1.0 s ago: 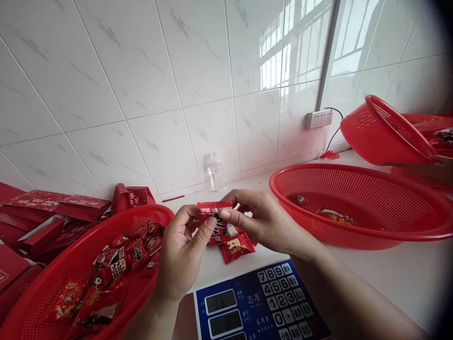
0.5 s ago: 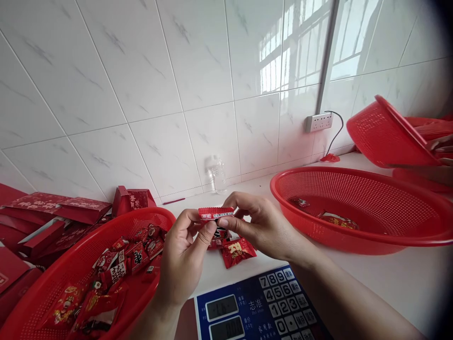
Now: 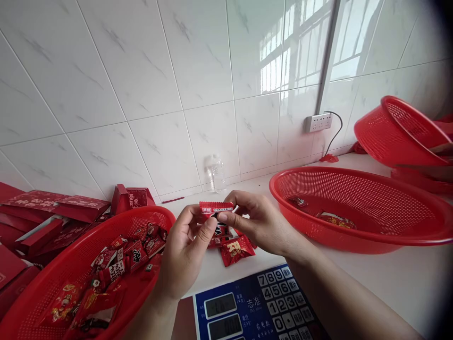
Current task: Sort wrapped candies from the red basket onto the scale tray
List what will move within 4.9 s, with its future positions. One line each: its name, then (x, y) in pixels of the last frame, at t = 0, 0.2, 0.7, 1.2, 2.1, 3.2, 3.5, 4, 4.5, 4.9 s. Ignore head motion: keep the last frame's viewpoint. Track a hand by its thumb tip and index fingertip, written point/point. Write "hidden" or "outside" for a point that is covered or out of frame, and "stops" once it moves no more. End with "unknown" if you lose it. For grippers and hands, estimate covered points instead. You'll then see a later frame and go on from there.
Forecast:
red candy packet with black and white print: (217, 213) (220, 211) (218, 220) (213, 223) (205, 230) (170, 213) (161, 215) (193, 217) (188, 214) (188, 214)
red candy packet with gold print: (237, 249) (237, 249) (237, 249) (237, 249) (237, 249) (237, 249) (237, 249) (225, 243) (245, 247) (261, 226)
left hand: (214, 215)/(218, 208) (217, 215)/(228, 211) (219, 217)/(223, 217) (211, 213)/(214, 218) (208, 213)/(217, 213) (172, 195)/(176, 196) (164, 195)/(168, 196) (190, 203)/(192, 205) (187, 202)/(186, 204) (188, 203)/(186, 204)
right hand: (209, 218)/(227, 220) (215, 210)/(228, 216) (212, 212)/(224, 220) (211, 214)/(220, 221) (203, 250)/(222, 242) (229, 201)/(227, 201) (235, 259)/(222, 224) (236, 239)/(222, 228) (255, 247)/(241, 231) (265, 227)/(257, 215)

